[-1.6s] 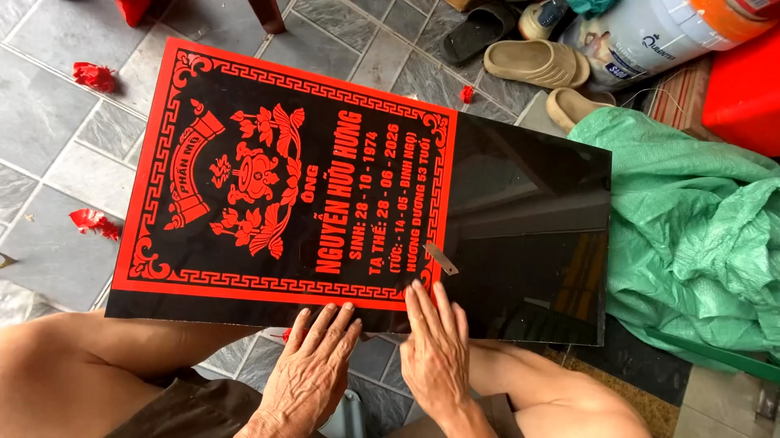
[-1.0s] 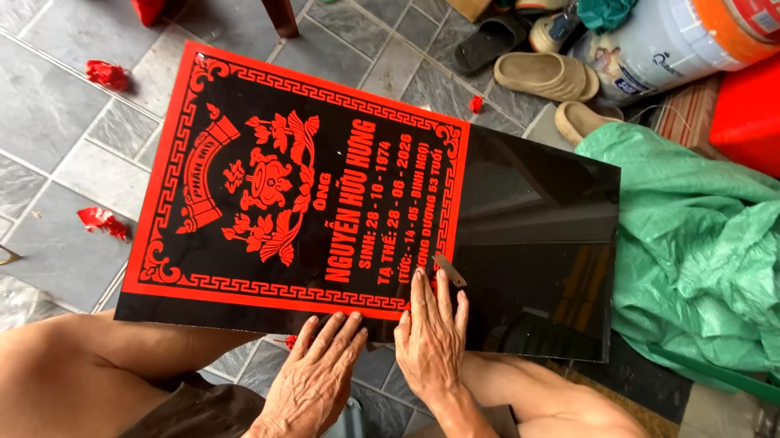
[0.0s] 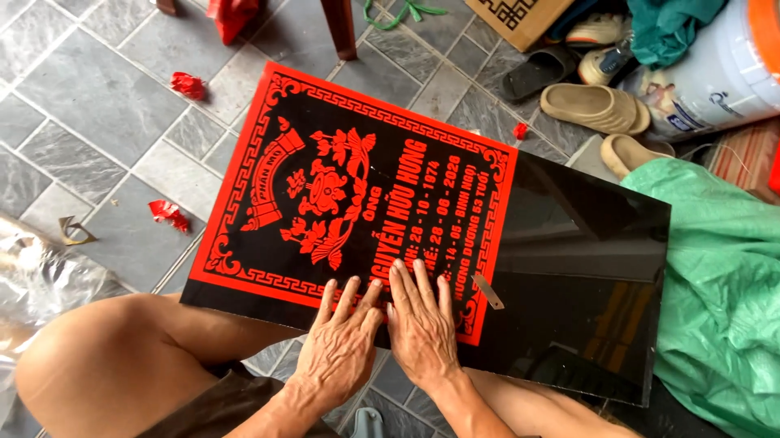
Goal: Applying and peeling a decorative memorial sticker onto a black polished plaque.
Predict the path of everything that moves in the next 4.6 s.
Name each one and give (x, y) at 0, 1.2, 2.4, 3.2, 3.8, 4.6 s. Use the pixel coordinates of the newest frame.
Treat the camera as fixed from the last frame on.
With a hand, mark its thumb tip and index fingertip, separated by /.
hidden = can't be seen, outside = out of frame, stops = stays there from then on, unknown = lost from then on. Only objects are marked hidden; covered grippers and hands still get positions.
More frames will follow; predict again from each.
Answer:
left hand: (369, 341)/(372, 310) (365, 356)/(358, 332) (364, 352)/(357, 323) (360, 356)/(354, 322) (342, 352)/(326, 314) (307, 329)/(321, 354)
right hand: (391, 310)/(397, 268) (394, 306)/(386, 267) (404, 312)/(384, 278) (402, 322)/(375, 288) (357, 307)/(324, 272) (330, 282)/(300, 240)

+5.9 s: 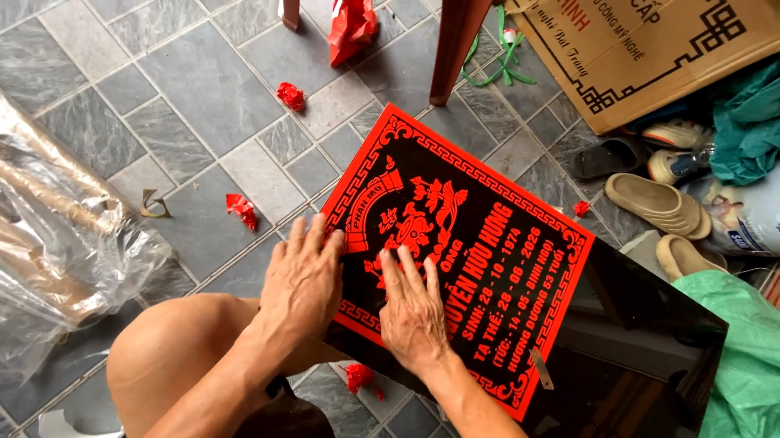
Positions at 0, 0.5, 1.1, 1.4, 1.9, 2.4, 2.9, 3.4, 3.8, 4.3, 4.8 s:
left hand: (336, 262)/(336, 229) (368, 288)/(370, 243) (373, 292)/(372, 242) (370, 294)/(369, 243) (362, 294)/(359, 239) (347, 288)/(349, 235) stops
right hand: (391, 302)/(389, 251) (394, 304)/(404, 259) (395, 276)/(411, 230) (389, 273)/(403, 227) (374, 263)/(379, 215) (380, 272)/(386, 228) (397, 241)/(415, 200) (398, 222)/(421, 183) (378, 240)/(396, 199) (375, 220)/(396, 179) (407, 232)/(433, 193)

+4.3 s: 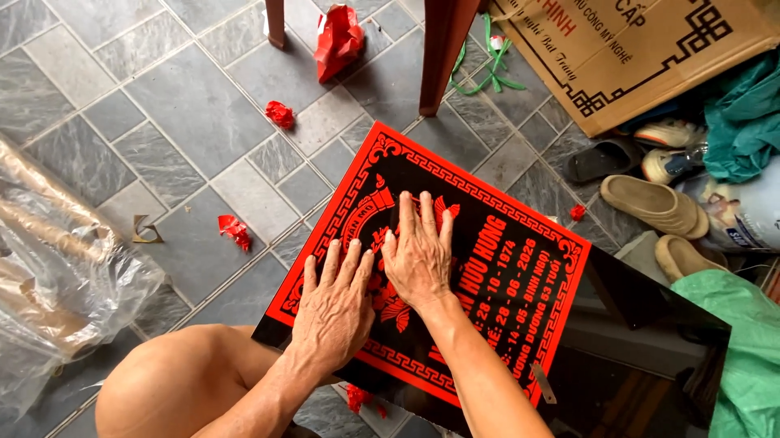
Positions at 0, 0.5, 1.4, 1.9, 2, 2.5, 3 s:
left hand: (366, 305)/(367, 251) (366, 305)/(368, 251) (369, 304)/(370, 253) (388, 252)/(379, 187) (385, 205)/(363, 134) (379, 276)/(376, 215) (362, 288)/(353, 229)
right hand: (389, 234)/(407, 193) (420, 244)/(443, 205) (414, 255)/(442, 216) (426, 268)/(450, 230) (435, 272)/(461, 235) (424, 242)/(455, 206) (432, 250)/(454, 213)

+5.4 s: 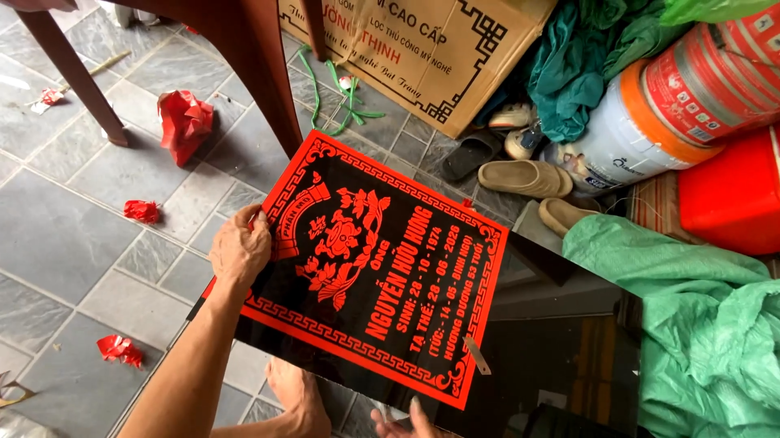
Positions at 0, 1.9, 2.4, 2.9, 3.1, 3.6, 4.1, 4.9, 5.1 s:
black plaque with red memorial sticker: (420, 304) (444, 311) (425, 300) stops
right hand: (409, 399)/(381, 414) (403, 411)/(395, 415) (413, 397)/(408, 401) (400, 419)/(387, 429) (396, 405)/(404, 381) (386, 325)/(389, 289) (376, 339)/(382, 301) (363, 363)/(368, 322) (379, 369)/(383, 328)

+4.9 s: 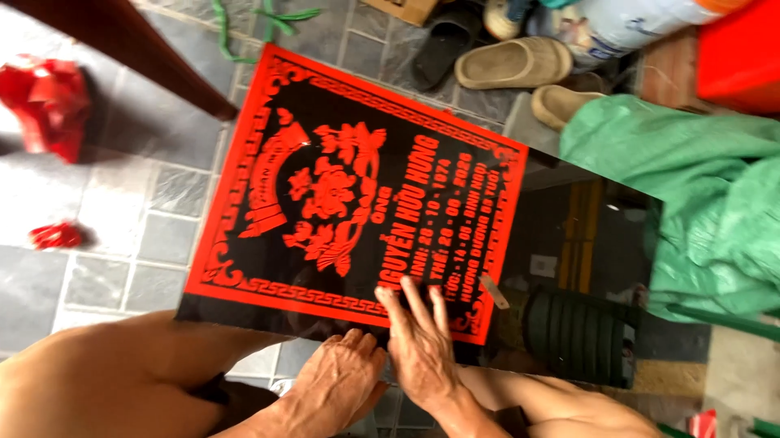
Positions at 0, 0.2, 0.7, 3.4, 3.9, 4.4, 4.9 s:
right hand: (398, 327)/(394, 289) (415, 328)/(412, 290) (435, 309)/(434, 274) (397, 148)/(433, 124) (482, 174)/(501, 147) (508, 218)/(513, 174) (497, 265)/(507, 217)

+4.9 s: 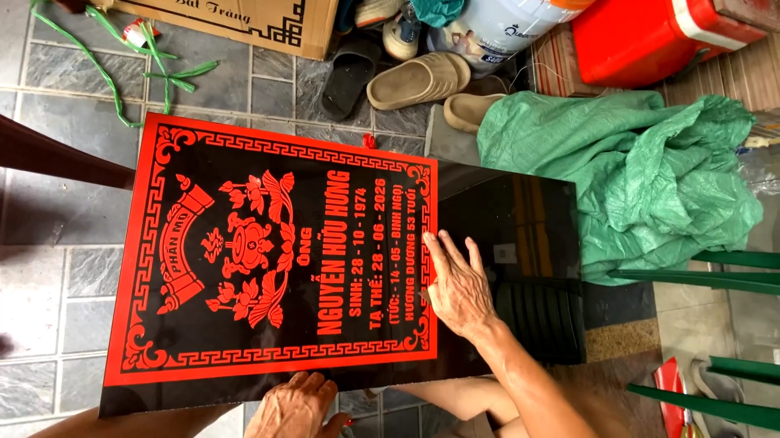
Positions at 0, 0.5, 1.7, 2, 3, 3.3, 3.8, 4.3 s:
small metal blade: (436, 304) (435, 305) (479, 286) (489, 282) stops
right hand: (437, 279)/(433, 232) (440, 315)/(448, 285) (435, 256)/(425, 216) (439, 301)/(425, 261) (444, 381)/(430, 338) (444, 390)/(433, 345) (423, 397)/(421, 348) (396, 394)/(386, 345)

